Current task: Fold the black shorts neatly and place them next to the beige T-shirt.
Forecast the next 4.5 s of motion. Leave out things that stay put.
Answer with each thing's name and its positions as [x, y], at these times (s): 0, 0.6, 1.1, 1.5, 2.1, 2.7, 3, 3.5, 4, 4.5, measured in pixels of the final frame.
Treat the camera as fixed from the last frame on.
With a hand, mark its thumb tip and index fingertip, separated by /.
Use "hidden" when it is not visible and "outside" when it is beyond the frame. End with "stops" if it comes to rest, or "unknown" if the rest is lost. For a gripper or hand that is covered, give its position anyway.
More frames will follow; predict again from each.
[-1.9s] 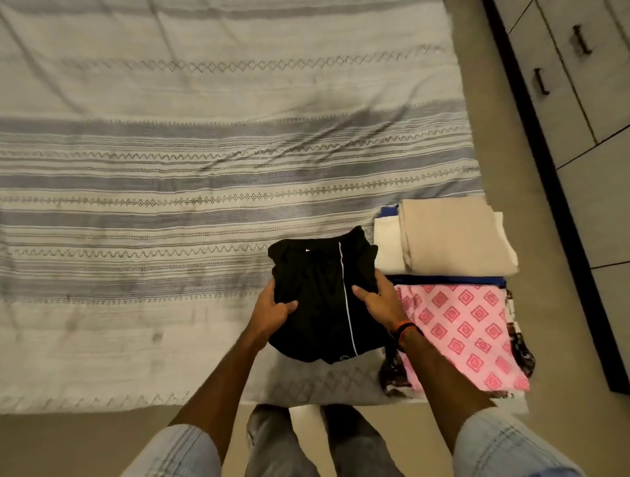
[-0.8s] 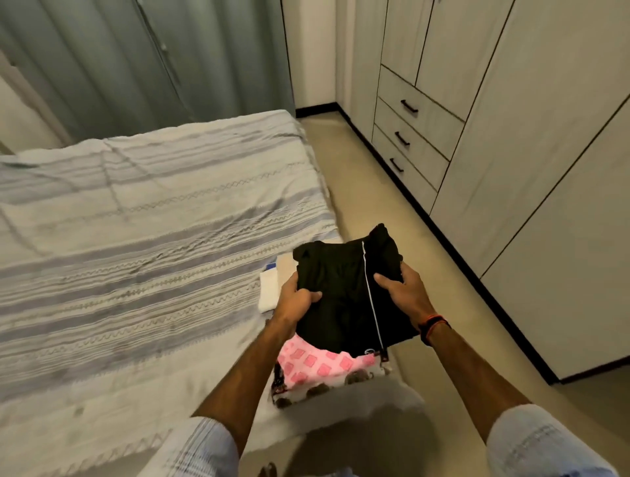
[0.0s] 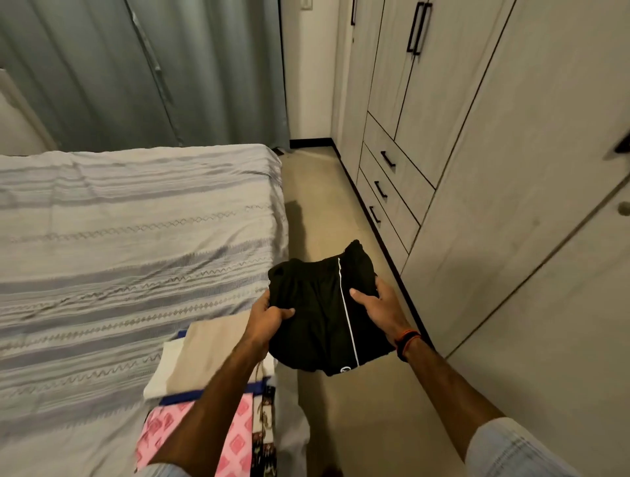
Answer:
folded black shorts: [324, 312] [307, 230] [272, 206] [238, 201] [215, 213] [208, 217] stops
beige-topped stack of folded clothes: [207, 356] [207, 356] [207, 356] [207, 356] [207, 356] [207, 356] [207, 356] [207, 356] [207, 356] [214, 344]
left hand: [292, 311]/[284, 287] [290, 224]/[278, 213] [259, 199]/[244, 195] [224, 195]/[210, 194] [201, 206]/[189, 211] [200, 216]/[188, 226] [199, 207]/[189, 216] [194, 232]/[183, 243] [209, 332]/[200, 350] [219, 364]/[209, 380]
right hand: [350, 291]/[354, 279] [324, 205]/[324, 199] [281, 180]/[279, 178] [244, 177]/[242, 175] [217, 190]/[215, 190] [221, 197]/[219, 195] [213, 193]/[209, 191] [207, 215]/[201, 214] [216, 291]/[209, 289] [222, 325]/[223, 322]

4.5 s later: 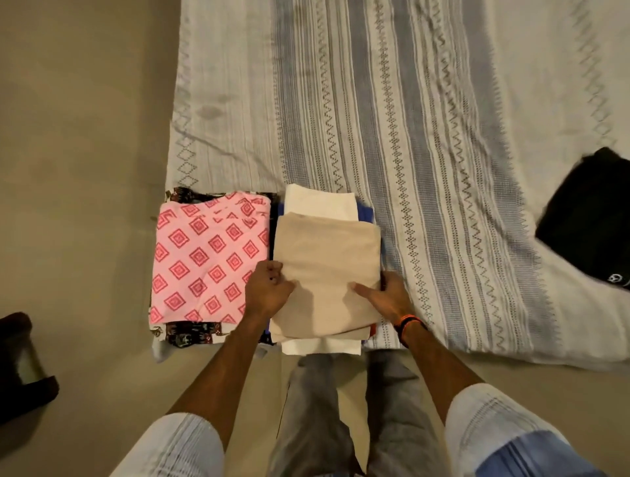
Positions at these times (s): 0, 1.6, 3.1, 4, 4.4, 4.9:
beige-topped stack of folded clothes: [326, 270] [422, 279] outside outside outside outside
left hand: [293, 282]/[279, 268] [348, 225]/[382, 248] outside outside outside outside
right hand: [349, 284]/[364, 277] [495, 304]/[471, 281] outside outside outside outside

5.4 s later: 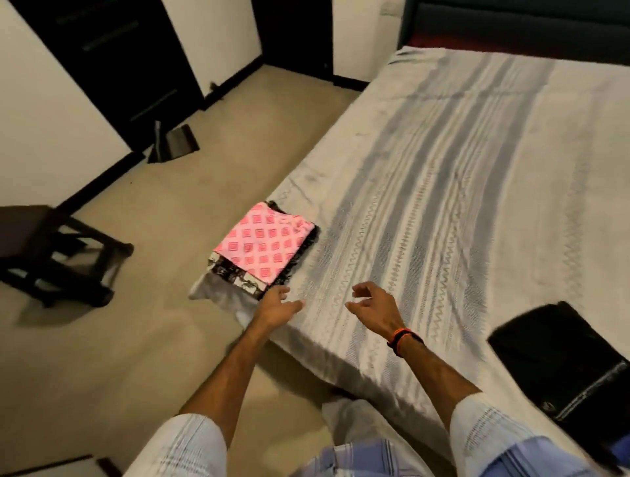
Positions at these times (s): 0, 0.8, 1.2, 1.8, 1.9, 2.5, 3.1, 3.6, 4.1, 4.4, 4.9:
pink-topped stack of patterned clothes: [263, 245] [265, 242] [266, 248] [267, 248] [267, 248] [269, 240] [341, 279] [432, 334] [444, 303] [443, 296] [440, 300]
left hand: [306, 302]/[289, 292] [238, 227]/[223, 223] [247, 233]/[241, 234] [249, 234]/[249, 236] [249, 234]/[250, 235] [251, 227]/[256, 223] [321, 264]/[329, 254] [415, 318]/[417, 306] [434, 289]/[430, 283] [431, 285]/[427, 279] [414, 293]/[404, 286]
right hand: [347, 302]/[354, 290] [276, 245]/[294, 248] [267, 240]/[277, 249] [267, 245]/[277, 248] [268, 246]/[278, 247] [271, 237]/[282, 237] [349, 286]/[363, 286] [450, 351]/[462, 351] [461, 311]/[469, 312] [455, 302]/[463, 305] [463, 323]/[478, 328]

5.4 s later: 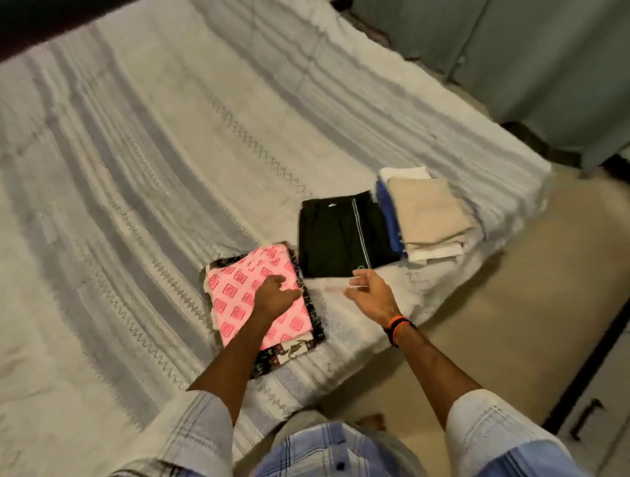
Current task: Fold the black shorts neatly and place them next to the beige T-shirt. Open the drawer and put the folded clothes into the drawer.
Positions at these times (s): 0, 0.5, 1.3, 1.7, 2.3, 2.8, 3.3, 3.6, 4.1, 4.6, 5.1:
left hand: [301, 291]/[284, 280] [557, 345]/[537, 311] outside outside outside outside outside outside outside outside outside
right hand: [344, 291]/[353, 276] [601, 377]/[612, 367] outside outside outside outside outside outside outside outside outside

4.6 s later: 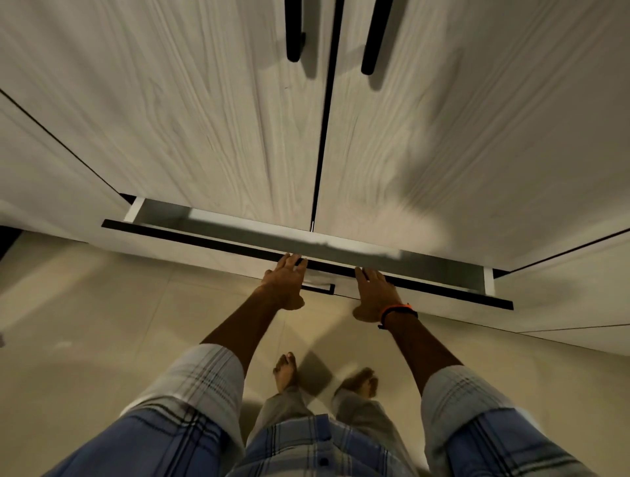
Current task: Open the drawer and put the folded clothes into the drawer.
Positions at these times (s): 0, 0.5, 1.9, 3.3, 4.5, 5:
light wood drawer with black handle: [310, 259] [319, 282] [402, 363] [421, 430] [268, 271] [268, 271]
left hand: [301, 301]/[303, 256] [316, 342]/[307, 294] outside/[448, 437] outside outside outside
right hand: [355, 311]/[358, 266] [383, 354]/[376, 307] outside/[462, 447] outside outside outside

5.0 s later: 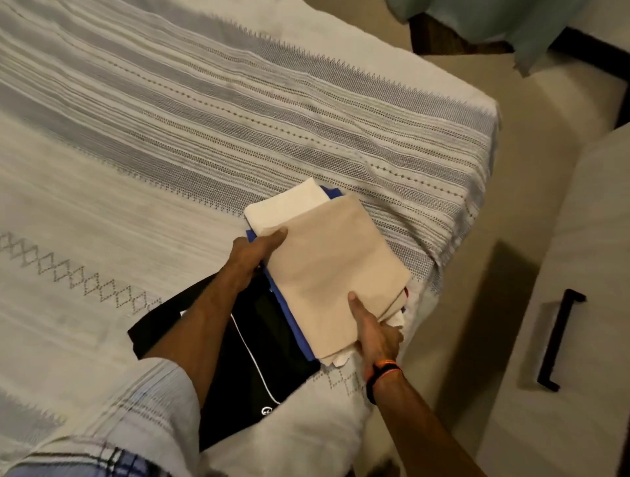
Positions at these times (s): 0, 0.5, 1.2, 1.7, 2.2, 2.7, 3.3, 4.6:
beige-topped stack of folded clothes: [330, 270] [333, 268] [375, 278] outside outside outside outside outside
left hand: [288, 228]/[262, 240] [297, 230]/[289, 233] [326, 238]/[321, 230] outside/[586, 285] outside outside outside outside
right hand: [349, 296]/[370, 315] [341, 287]/[351, 288] [401, 313]/[406, 292] outside outside outside outside outside

